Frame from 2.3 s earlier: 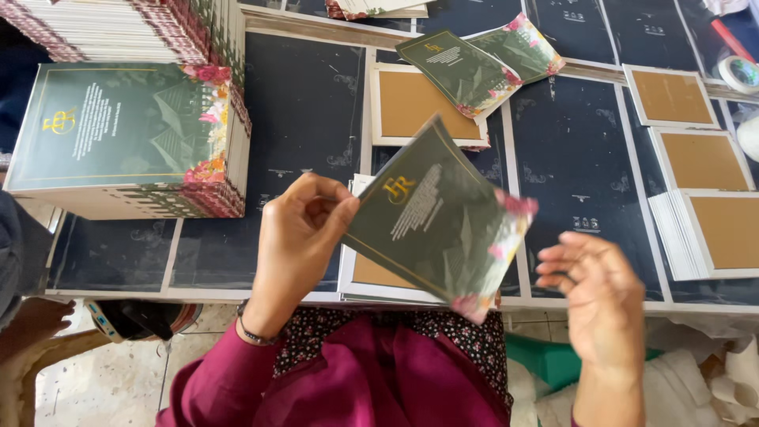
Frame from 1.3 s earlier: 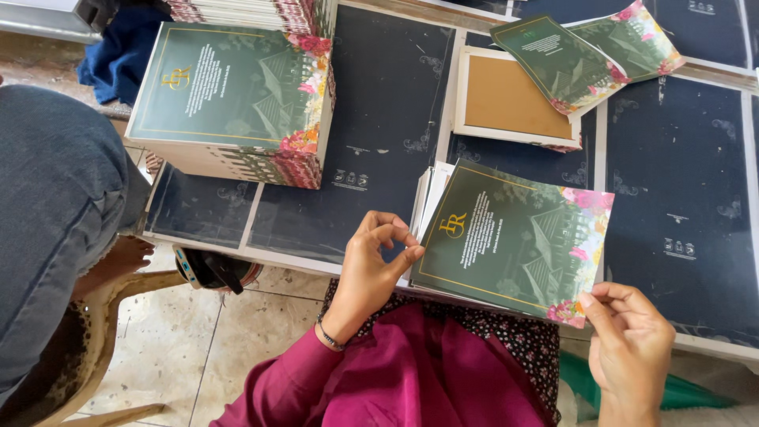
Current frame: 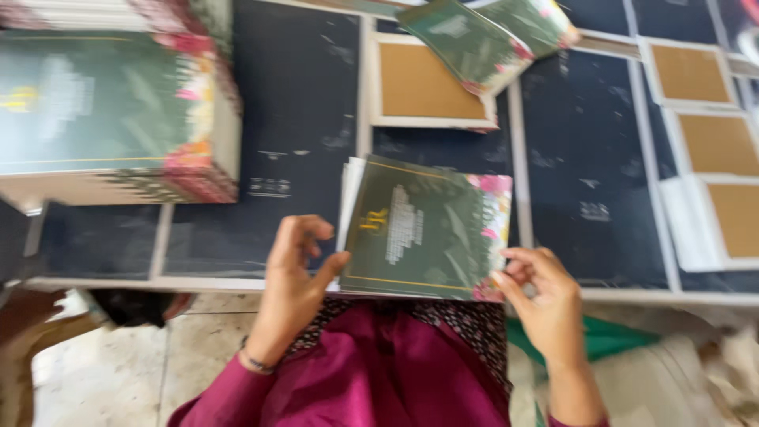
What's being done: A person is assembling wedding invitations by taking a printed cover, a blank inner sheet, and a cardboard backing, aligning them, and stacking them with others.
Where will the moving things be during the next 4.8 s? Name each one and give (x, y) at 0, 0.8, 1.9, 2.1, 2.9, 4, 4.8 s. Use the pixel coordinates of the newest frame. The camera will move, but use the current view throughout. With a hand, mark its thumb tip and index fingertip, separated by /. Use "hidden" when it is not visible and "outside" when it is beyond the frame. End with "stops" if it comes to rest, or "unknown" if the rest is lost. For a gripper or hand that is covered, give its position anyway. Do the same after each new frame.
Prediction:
green floral cover sheet: (465, 45) (465, 45) (465, 45) (465, 45) (465, 45) (532, 132) (453, 166)
green floral cover sheet: hidden hidden hidden hidden hidden (562, 173) (585, 207)
white-edged brown cardboard backing: (429, 83) (429, 83) (443, 84) (437, 106) (425, 230) (404, 236) (404, 236)
left hand: (346, 255)/(327, 235) (355, 231)/(359, 199) (358, 226)/(362, 193) (358, 224)/(361, 190) (424, 98)/(427, 102) (531, 175)/(524, 171) (488, 271)/(480, 278)
right hand: (497, 275)/(502, 254) (491, 239)/(496, 219) (492, 114)/(477, 112) (451, 147)/(453, 120) (458, 293)/(465, 266) (556, 182)/(572, 161) (498, 242)/(504, 235)

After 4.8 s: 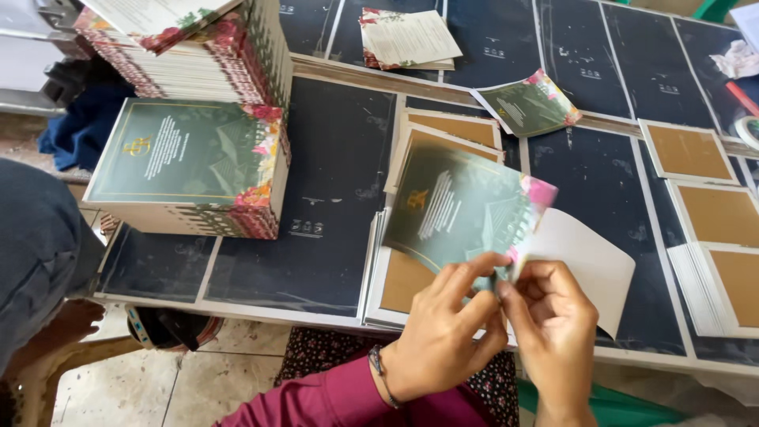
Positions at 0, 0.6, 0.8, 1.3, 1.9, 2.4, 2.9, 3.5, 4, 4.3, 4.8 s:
green floral cover sheet: (465, 213) (476, 263) (463, 269) (459, 272) (451, 269) (445, 272) (445, 274) (448, 271) hidden hidden hidden
green floral cover sheet: (581, 267) (581, 267) (581, 267) (581, 267) (581, 267) (581, 267) (581, 267) (581, 267) (581, 267) (587, 263) (648, 273)
white-edged brown cardboard backing: (448, 145) (448, 145) (448, 145) (448, 145) (448, 145) (448, 145) (448, 145) (451, 158) (488, 259) (505, 259) (505, 259)
left hand: (494, 304)/(487, 309) (389, 274)/(382, 271) (378, 280)/(377, 281) (385, 287)/(381, 283) (369, 285)/(368, 284) (378, 290)/(385, 242) (384, 263)/(393, 226) (390, 258)/(389, 225) (374, 229)/(391, 209) (403, 302)/(401, 227) (410, 320)/(411, 273)
right hand: (503, 283)/(508, 277) (547, 300)/(548, 289) (540, 302)/(539, 289) (534, 306)/(555, 290) (509, 317)/(512, 295) (512, 321)/(513, 274) (510, 316)/(510, 270) (462, 208)/(460, 181) (462, 344)/(468, 313) (561, 301)/(570, 281) (704, 290)/(714, 293)

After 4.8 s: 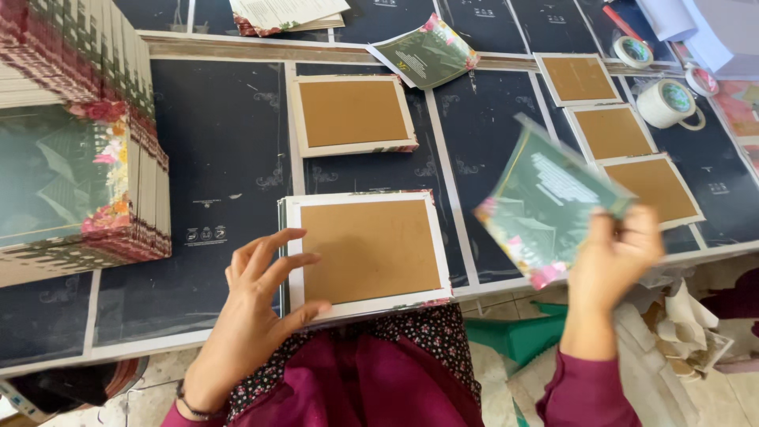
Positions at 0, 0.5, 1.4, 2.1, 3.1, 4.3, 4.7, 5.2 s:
green floral cover sheet: (551, 204) (460, 292) (393, 232) (390, 242) (373, 246) (367, 248) (367, 248) hidden
white-edged brown cardboard backing: (352, 113) (352, 113) (352, 113) (352, 113) (352, 113) (348, 108) (348, 112) (359, 244)
left hand: (330, 310)/(321, 261) (409, 252)/(392, 207) (305, 274)/(296, 276) (317, 294)/(302, 297) (306, 302)/(290, 299) (301, 259)/(296, 228) (300, 260)/(295, 226) (283, 237)/(293, 223)
right hand: (598, 209)/(606, 211) (516, 250)/(522, 238) (471, 264)/(481, 254) (467, 265)/(472, 254) (446, 272)/(464, 262) (398, 153)/(394, 116) (402, 135)/(386, 120) (401, 322)/(394, 274)

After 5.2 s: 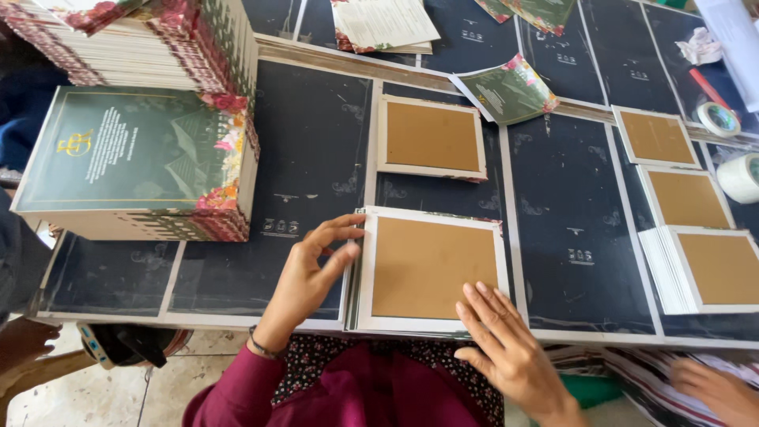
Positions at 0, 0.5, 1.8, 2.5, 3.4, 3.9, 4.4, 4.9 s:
green floral cover sheet: (508, 91) (508, 91) (457, 180) (361, 222) (464, 261) (455, 264) (437, 271) (438, 271)
green floral cover sheet: hidden hidden (496, 144) (566, 219) stops
left hand: (355, 248)/(365, 236) (352, 258)/(345, 219) (449, 160)/(447, 155) (297, 190)/(288, 182) (386, 289)/(371, 269) (376, 286)/(365, 289) (368, 293)/(356, 286) (368, 295)/(355, 289)
right hand: (452, 355)/(456, 305) (522, 146)/(517, 139) (549, 144)/(546, 137) (607, 279)/(597, 272) (538, 307)/(540, 293) (525, 307)/(529, 294) (506, 311)/(515, 299) (503, 311)/(513, 300)

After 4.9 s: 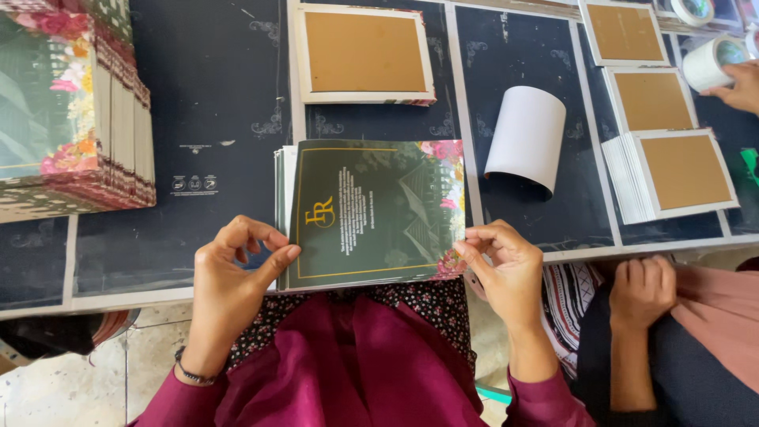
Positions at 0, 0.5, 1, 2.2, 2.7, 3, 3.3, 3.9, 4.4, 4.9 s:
green floral cover sheet: (377, 213) (350, 219) (360, 218) (378, 221) hidden hidden hidden hidden hidden hidden
green floral cover sheet: (525, 139) (525, 139) (525, 139) (626, 141) (496, 180) (419, 204) (410, 198) (388, 221) (398, 223) (383, 220)
white-edged brown cardboard backing: (364, 52) (364, 52) (364, 52) (405, 126) (373, 230) (302, 185) (302, 185) (302, 185) (302, 185) hidden
left hand: (300, 249)/(285, 245) (309, 255)/(304, 223) (306, 234)/(300, 184) (266, 166)/(289, 137) (347, 291)/(327, 255) (352, 249)/(339, 244) (332, 247)/(305, 236) (317, 239)/(302, 240) (326, 244)/(310, 240) (309, 244)/(291, 245)
right hand: (454, 246)/(464, 234) (464, 245)/(460, 211) (464, 246)/(458, 219) (677, 178)/(705, 154) (559, 234)/(580, 241) (489, 255)/(513, 258) (504, 247)/(530, 238) (474, 262)/(491, 256) (483, 270)/(488, 270) (463, 276)/(476, 264)

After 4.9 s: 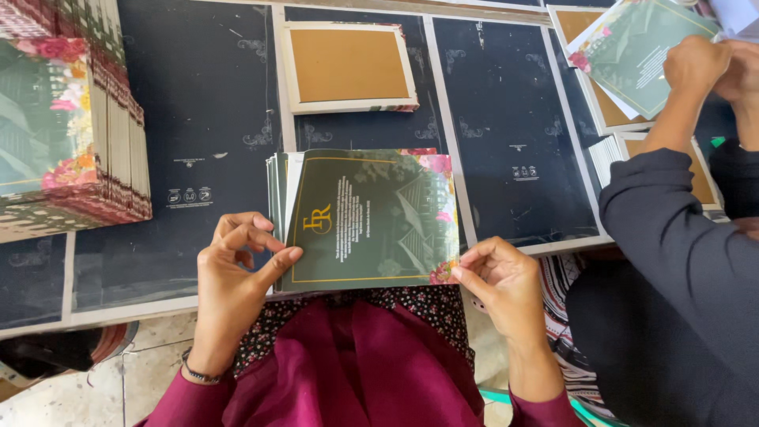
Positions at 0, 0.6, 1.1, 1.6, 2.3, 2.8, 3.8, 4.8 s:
left hand: (300, 248)/(282, 250) (311, 259)/(295, 215) (306, 217)/(303, 177) (305, 216)/(301, 174) (305, 218)/(305, 172) (373, 238)/(332, 157) (323, 202)/(314, 154) (255, 235)/(264, 207)
right hand: (452, 271)/(463, 259) (458, 270)/(448, 228) (461, 265)/(447, 215) (458, 261)/(442, 216) (463, 246)/(449, 224) (405, 219)/(434, 157) (423, 206)/(457, 159) (446, 144)/(438, 148)

